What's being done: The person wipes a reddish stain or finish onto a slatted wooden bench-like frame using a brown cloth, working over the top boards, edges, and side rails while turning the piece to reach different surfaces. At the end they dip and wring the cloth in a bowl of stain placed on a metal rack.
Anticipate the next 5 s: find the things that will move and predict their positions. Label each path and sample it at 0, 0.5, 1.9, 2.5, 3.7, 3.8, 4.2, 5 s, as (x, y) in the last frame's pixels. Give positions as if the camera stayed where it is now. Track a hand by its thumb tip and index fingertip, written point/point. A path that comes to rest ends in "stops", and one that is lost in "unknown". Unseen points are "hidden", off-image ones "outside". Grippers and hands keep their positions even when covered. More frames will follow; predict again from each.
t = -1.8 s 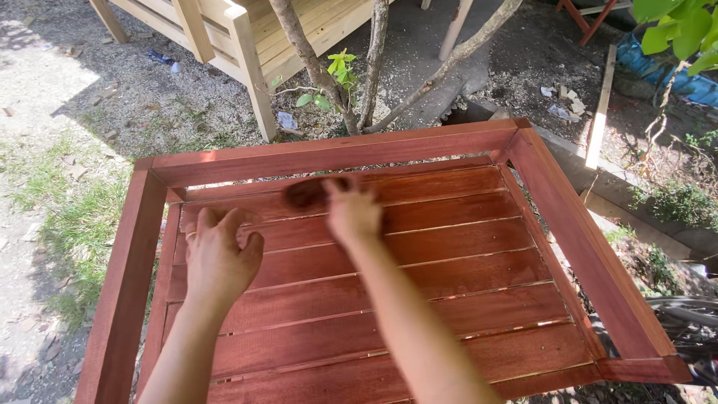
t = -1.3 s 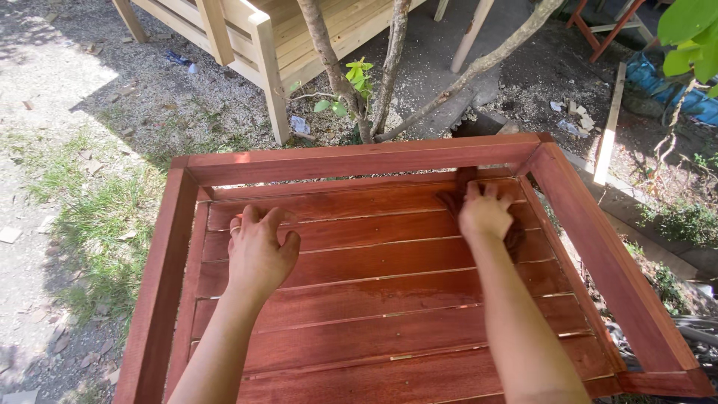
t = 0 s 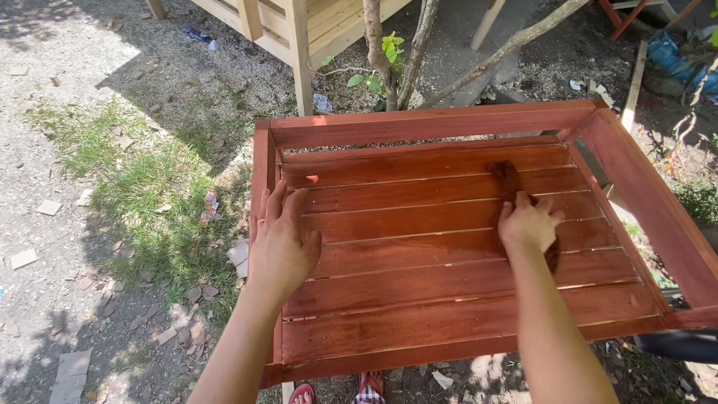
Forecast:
brown cloth: (521, 208) (330, 277) (366, 270) (350, 264) (359, 308) (367, 309) (441, 273) (585, 257)
left hand: (311, 234)/(299, 190) (271, 269)/(257, 221) (245, 286)/(229, 247) (243, 283)/(224, 245) (293, 255)/(284, 213) (308, 254)/(299, 211) (377, 273)/(377, 230) (477, 314)/(483, 273)
right hand: (505, 203)/(518, 194) (278, 268)/(279, 241) (309, 281)/(298, 269) (288, 278)/(281, 265) (287, 290)/(297, 263) (308, 286)/(313, 262) (442, 273)/(449, 257) (590, 250)/(592, 242)

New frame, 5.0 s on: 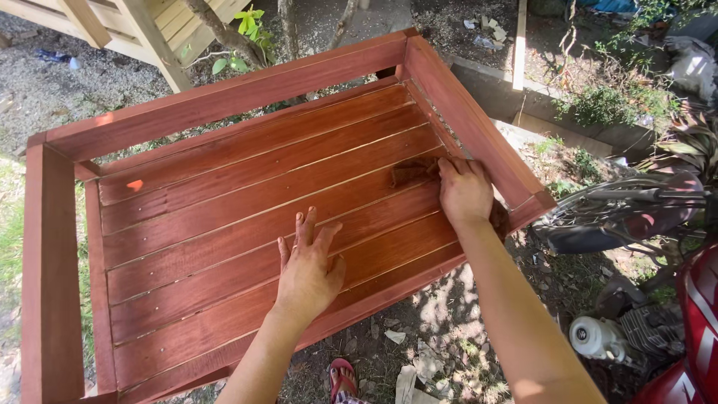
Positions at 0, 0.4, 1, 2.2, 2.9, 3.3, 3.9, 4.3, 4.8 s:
brown cloth: (440, 180) (391, 232) (386, 208) (357, 180) (173, 270) (210, 211) (272, 157) (172, 208) (233, 128)
left hand: (336, 263)/(336, 222) (306, 243)/(305, 203) (282, 237)/(279, 200) (209, 266)/(197, 227) (77, 324)/(74, 283) (12, 310)/(8, 262) (48, 212)/(65, 170) (84, 174)/(99, 140) (76, 140)/(92, 107)
right hand: (442, 172)/(441, 163) (328, 233)/(328, 225) (392, 219)/(397, 195) (366, 194)/(363, 175) (180, 292)/(174, 268) (220, 219)/(230, 201) (251, 169)/(282, 148) (162, 227)/(160, 208) (224, 144)/(248, 137)

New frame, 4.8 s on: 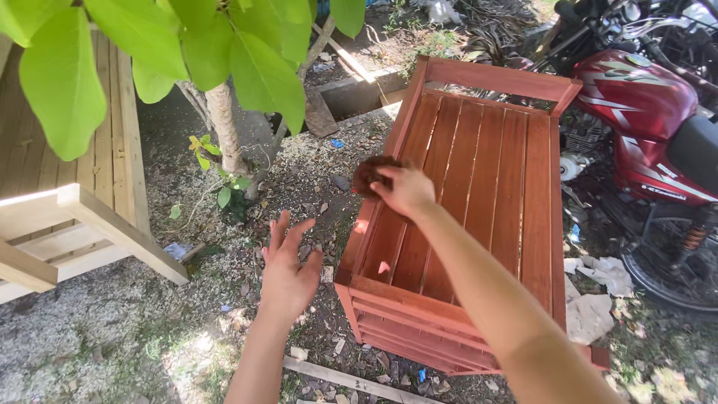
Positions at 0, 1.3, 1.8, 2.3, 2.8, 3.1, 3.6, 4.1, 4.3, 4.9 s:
brown cloth: (372, 176) (355, 241) (497, 329) (529, 344) (540, 370) (510, 369) (336, 299) (357, 262) (435, 316) (538, 306)
red-stained slatted wooden shelf rack: (466, 208) (466, 208) (466, 208) (466, 208) (466, 208) (466, 208) (466, 208) (466, 208) (466, 208) (490, 226)
left hand: (318, 255)/(309, 224) (361, 254)/(332, 210) (513, 335)/(490, 268) (543, 369)/(542, 283) outside (555, 399)/(581, 384) (359, 310)/(372, 290) (362, 271)/(362, 246) (456, 307)/(457, 278) (561, 302)/(562, 271)
right hand: (379, 189)/(385, 174) (346, 244)/(367, 197) (598, 373)/(604, 352) outside outside outside (516, 307)/(519, 309) (600, 398)/(588, 382) outside/(543, 372) (654, 390)/(587, 350)

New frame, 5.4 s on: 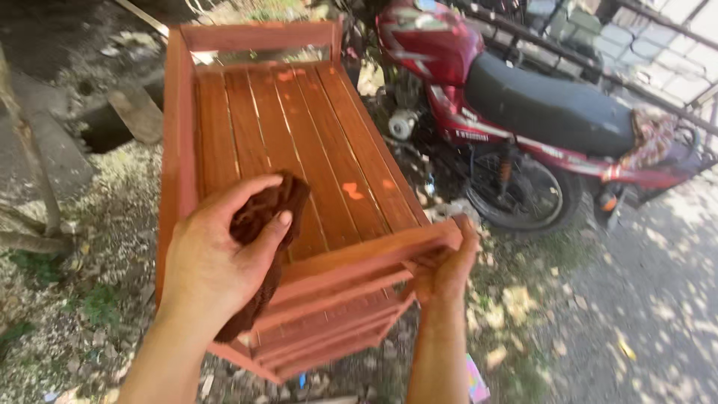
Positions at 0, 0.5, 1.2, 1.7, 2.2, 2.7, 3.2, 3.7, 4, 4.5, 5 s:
brown cloth: (267, 236) (278, 221) (349, 225) (261, 163) (230, 150) (327, 268) outside (362, 348) (301, 239) (245, 187) (308, 190)
red-stained slatted wooden shelf rack: (297, 180) (348, 199) (361, 216) (308, 253) (308, 253) (308, 253) (308, 253) (308, 253) (308, 253) (309, 248) (350, 223)
left hand: (288, 223)/(274, 185) (298, 204)/(284, 173) (369, 217)/(362, 184) (268, 179)/(262, 138) (240, 149)/(237, 139) (331, 280)/(328, 258) outside (394, 381)/(416, 395) (296, 247)/(307, 241) (250, 202)/(245, 178) (313, 205)/(309, 159)
right hand: (470, 225)/(415, 236) (544, 201)/(512, 214) (571, 249)/(560, 259) (375, 240)/(395, 222) (345, 241)/(348, 230) (403, 371)/(417, 358) outside outside outside/(394, 403) (347, 277)/(360, 277) (399, 240)/(406, 246)

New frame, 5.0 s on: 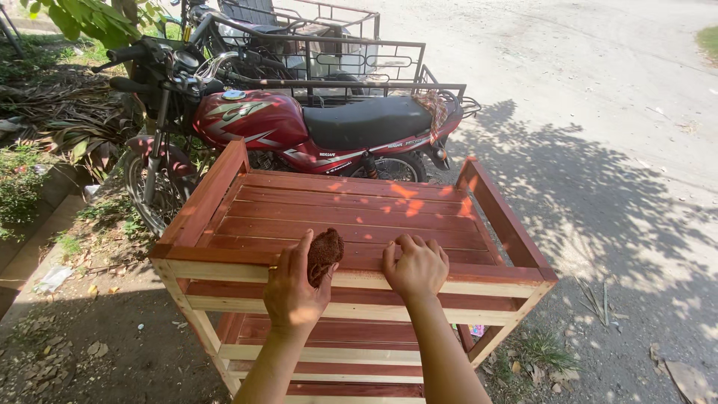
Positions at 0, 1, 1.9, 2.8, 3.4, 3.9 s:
brown cloth: (323, 255) (344, 183) (348, 163) (383, 190) (478, 251) (538, 284)
red-stained slatted wooden shelf rack: (348, 264) (351, 209) (355, 213) (324, 248) stops
left hand: (332, 264)/(310, 230) (345, 195)/(339, 174) (349, 174)/(339, 160) (372, 167)/(375, 160) (445, 257)/(446, 259) (513, 255)/(520, 267)
right hand: (394, 242)/(399, 243) (378, 127)/(383, 135) (378, 117)/(383, 122) (388, 183)/(389, 166) (511, 239)/(500, 224) (553, 265)/(557, 250)

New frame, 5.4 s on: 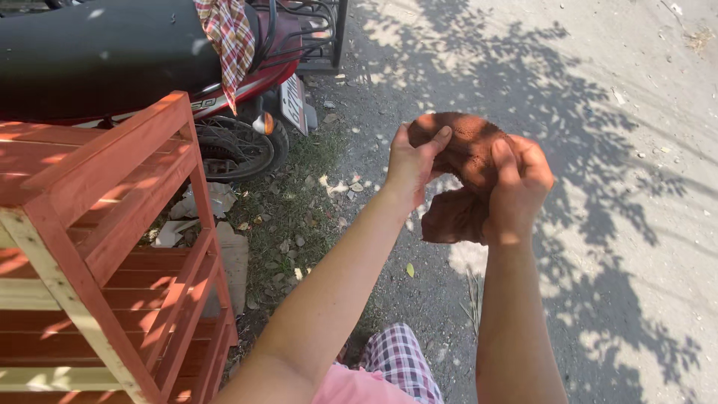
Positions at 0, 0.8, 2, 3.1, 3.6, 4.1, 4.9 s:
brown cloth: (462, 168) outside outside (273, 57) (284, 74) (286, 63) (282, 60)
left hand: (448, 130)/(433, 124) outside outside (236, 11)/(225, 11) (240, 24)/(241, 31) stops
right hand: (503, 142)/(501, 140) outside outside (274, 63)/(260, 65) (282, 77)/(271, 83) (266, 71)/(273, 75) (262, 68)/(262, 69)

